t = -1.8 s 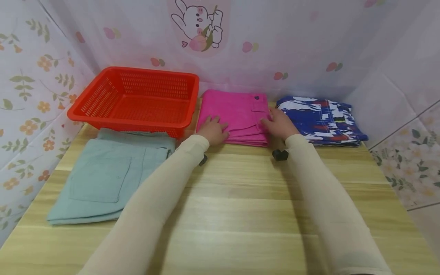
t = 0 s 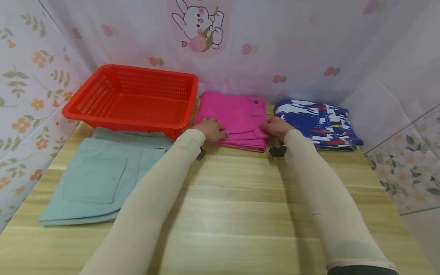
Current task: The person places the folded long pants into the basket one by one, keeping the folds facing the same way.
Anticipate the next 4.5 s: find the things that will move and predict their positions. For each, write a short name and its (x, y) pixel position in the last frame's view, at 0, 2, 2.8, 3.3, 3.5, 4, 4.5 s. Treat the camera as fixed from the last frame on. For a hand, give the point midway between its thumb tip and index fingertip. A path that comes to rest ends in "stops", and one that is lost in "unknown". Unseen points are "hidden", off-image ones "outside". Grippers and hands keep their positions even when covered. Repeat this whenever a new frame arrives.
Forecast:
folded pink pants: (232, 119) (235, 122) (237, 125) (237, 125) (237, 125) (238, 124) (241, 123)
right hand: (264, 128) (264, 125) (267, 126) (268, 127) (268, 127) (269, 126) (272, 124)

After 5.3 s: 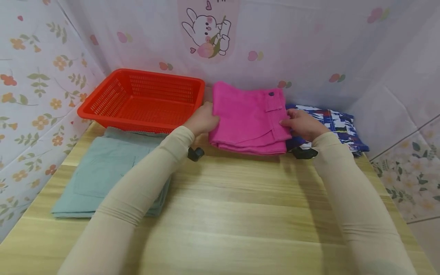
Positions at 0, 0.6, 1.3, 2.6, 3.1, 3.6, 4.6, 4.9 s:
folded pink pants: (248, 118) (245, 113) (239, 109) (221, 103) (214, 100) (206, 95) (194, 88) (188, 84)
left hand: (220, 115) (211, 110) (203, 106) (183, 101) (176, 99) (168, 95) (155, 87) (148, 81)
right hand: (281, 119) (282, 114) (278, 112) (262, 104) (256, 101) (249, 98) (235, 92) (229, 91)

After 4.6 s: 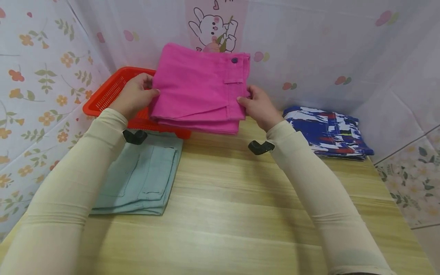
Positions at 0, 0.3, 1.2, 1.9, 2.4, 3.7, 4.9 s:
folded pink pants: (200, 88) (194, 83) (182, 78) (172, 74) (166, 74) (157, 74) (156, 84)
left hand: (161, 85) (154, 79) (139, 75) (127, 72) (121, 71) (112, 70) (113, 80)
right hand: (241, 93) (235, 91) (222, 84) (212, 82) (207, 84) (198, 85) (193, 94)

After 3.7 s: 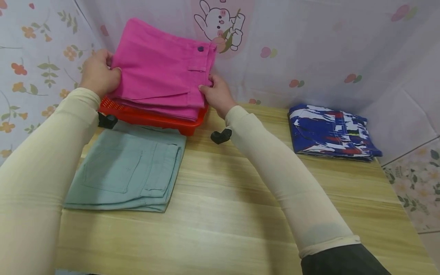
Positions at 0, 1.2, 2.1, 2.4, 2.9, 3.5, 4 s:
folded pink pants: (162, 70) (160, 80) (160, 93) (163, 99) (167, 102) (153, 89) (159, 95)
left hand: (115, 65) (116, 75) (123, 85) (130, 91) (177, 96) (201, 104) (197, 111)
right hand: (203, 81) (197, 91) (195, 95) (193, 96) (210, 96) (207, 103) (207, 103)

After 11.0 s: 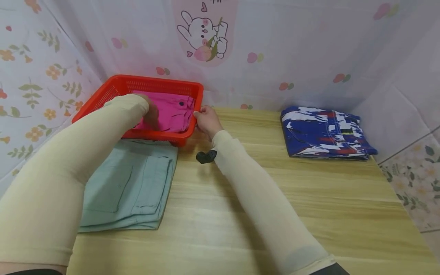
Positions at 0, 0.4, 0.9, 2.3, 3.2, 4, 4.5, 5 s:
folded pink pants: hidden (150, 97) (148, 100) (158, 109) stops
right hand: (196, 111) (196, 111) (196, 112) (197, 112) (294, 125) (352, 142) (350, 141) (348, 142)

